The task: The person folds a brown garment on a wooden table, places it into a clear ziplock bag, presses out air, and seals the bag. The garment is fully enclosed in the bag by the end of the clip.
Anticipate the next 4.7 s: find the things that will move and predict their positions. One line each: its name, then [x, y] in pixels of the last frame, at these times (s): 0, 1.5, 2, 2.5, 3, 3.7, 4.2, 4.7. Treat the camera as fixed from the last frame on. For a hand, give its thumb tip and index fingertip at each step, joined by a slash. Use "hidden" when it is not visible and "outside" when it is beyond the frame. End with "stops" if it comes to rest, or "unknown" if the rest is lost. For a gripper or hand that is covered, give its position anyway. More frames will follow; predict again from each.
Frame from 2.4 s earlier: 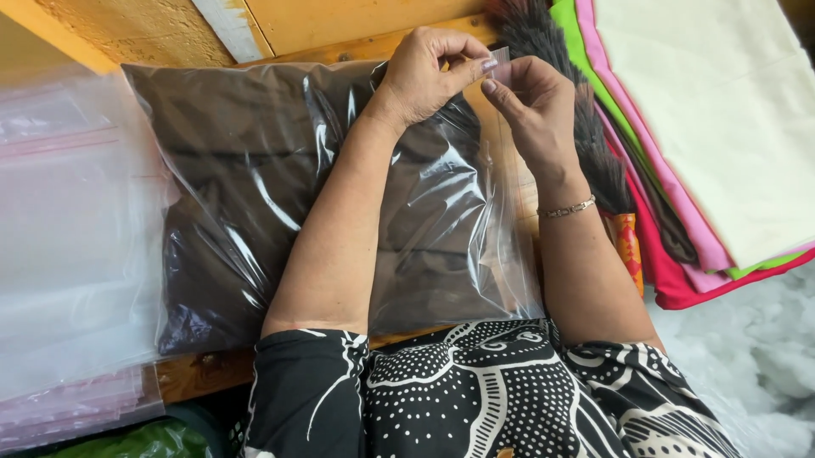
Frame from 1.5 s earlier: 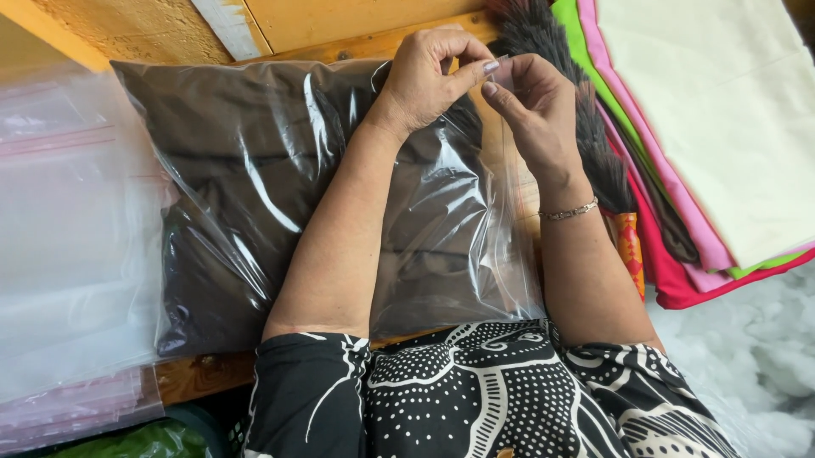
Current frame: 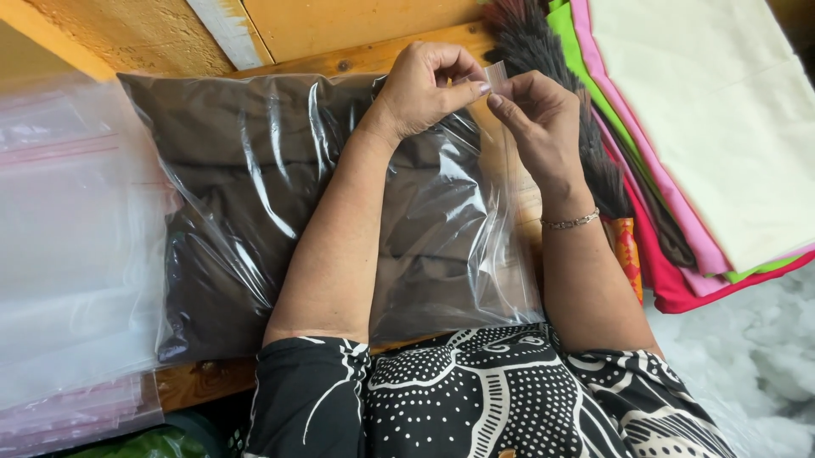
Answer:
left hand: [488, 85]/[484, 90] [486, 78]/[461, 89] [492, 95]/[484, 89] [487, 93]/[482, 91] [492, 80]/[487, 88] [486, 52]/[463, 77] [478, 35]/[454, 65] [476, 68]/[486, 43]
right hand: [488, 97]/[496, 98] [487, 102]/[494, 110] [488, 105]/[504, 122] [487, 110]/[494, 117] [478, 96]/[487, 97] [479, 129]/[492, 142] [488, 128]/[492, 139] [492, 119]/[497, 125]

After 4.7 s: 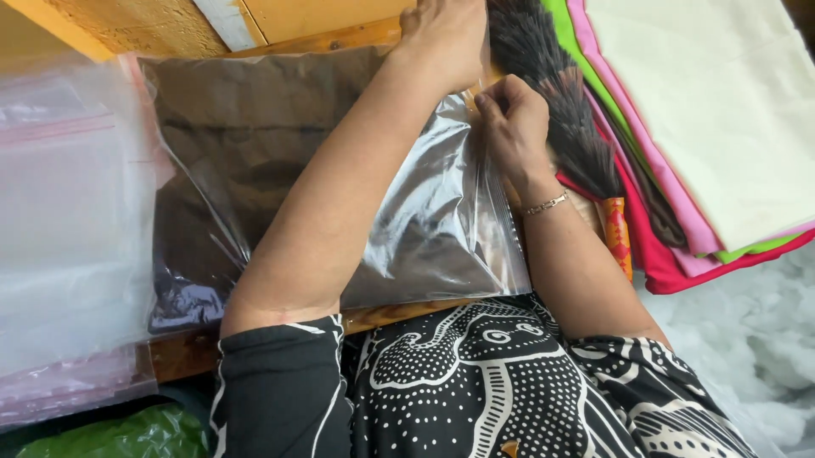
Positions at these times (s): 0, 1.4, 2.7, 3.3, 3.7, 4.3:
clear ziplock bag with brown garment: [326, 181] [297, 176] stops
left hand: [466, 46]/[476, 20] [447, 100]/[437, 68] [447, 102]/[452, 71] [455, 102]/[451, 69] [464, 106]/[452, 68] [467, 108]/[451, 66]
right hand: [482, 99]/[488, 104] [464, 146]/[493, 171] [509, 223]/[517, 222] [514, 228]/[505, 209] [510, 231]/[501, 210] [518, 228]/[505, 206]

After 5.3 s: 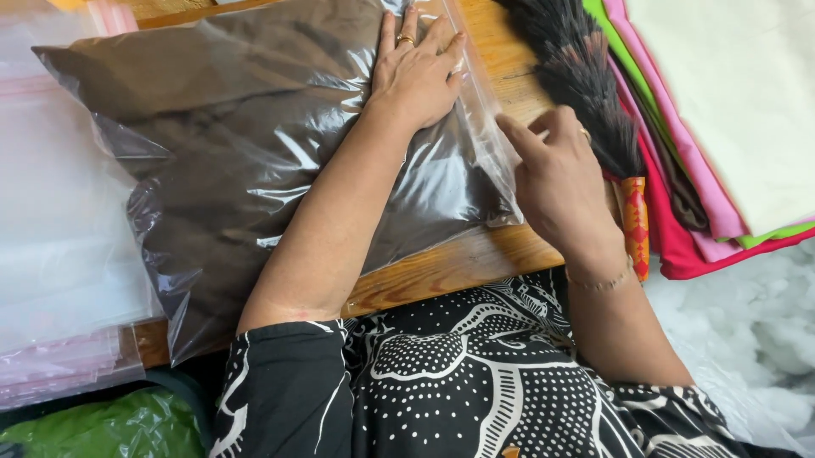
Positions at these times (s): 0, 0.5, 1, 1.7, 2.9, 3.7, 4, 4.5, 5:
left hand: [466, 71]/[462, 35] [464, 54]/[459, 23] [465, 57]/[463, 20] [460, 53]/[462, 13] [456, 54]/[462, 22] [458, 55]/[463, 26] [457, 56]/[461, 31] [474, 72]/[458, 33] [478, 77]/[459, 32]
right hand: [536, 159]/[503, 120] [482, 106]/[503, 105] [492, 85]/[496, 103] [473, 56]/[480, 67] [489, 92]/[496, 113] [486, 101]/[495, 116] [488, 103]/[495, 118] [491, 109]/[495, 122] [497, 117]/[500, 128]

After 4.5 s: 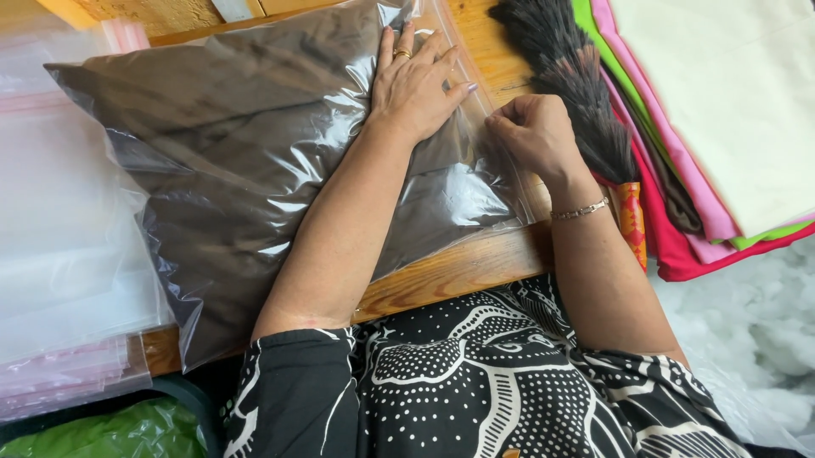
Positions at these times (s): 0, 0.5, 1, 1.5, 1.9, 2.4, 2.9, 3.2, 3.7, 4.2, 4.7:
left hand: [474, 84]/[458, 47] [477, 89]/[458, 46] [479, 91]/[458, 46] [478, 92]/[456, 47] [477, 91]/[457, 46] [479, 92]/[457, 46] [481, 95]/[458, 46] [481, 96]/[458, 47] [466, 80]/[462, 50] [458, 80]/[461, 49] [460, 81]/[460, 48]
right hand: [491, 119]/[495, 131] [496, 126]/[500, 137] [500, 150]/[508, 159] [509, 159]/[514, 172] [516, 180]/[518, 203] [519, 192]/[522, 209] [525, 206]/[538, 228] [526, 213]/[551, 231] [537, 192]/[549, 188] [485, 113]/[461, 80] [499, 156]/[490, 133]

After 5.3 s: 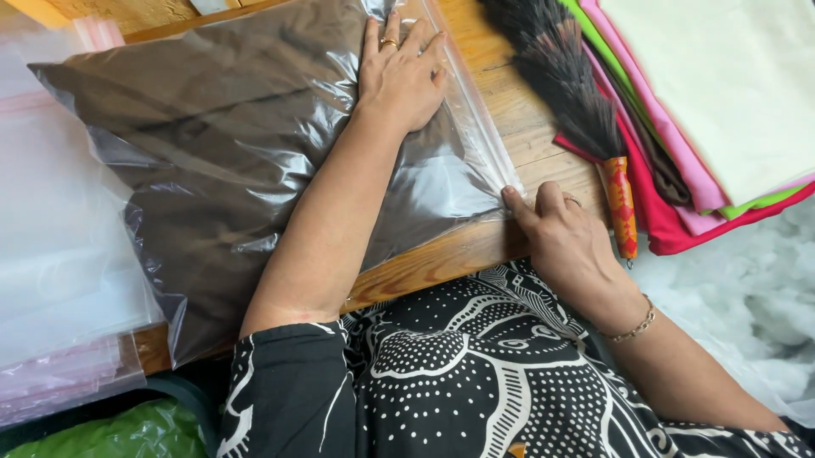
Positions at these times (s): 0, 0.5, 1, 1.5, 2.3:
right hand: [539, 230]/[507, 190] [501, 178]/[516, 187] [507, 192]/[516, 205] [523, 151]/[522, 142] [469, 121]/[463, 99]

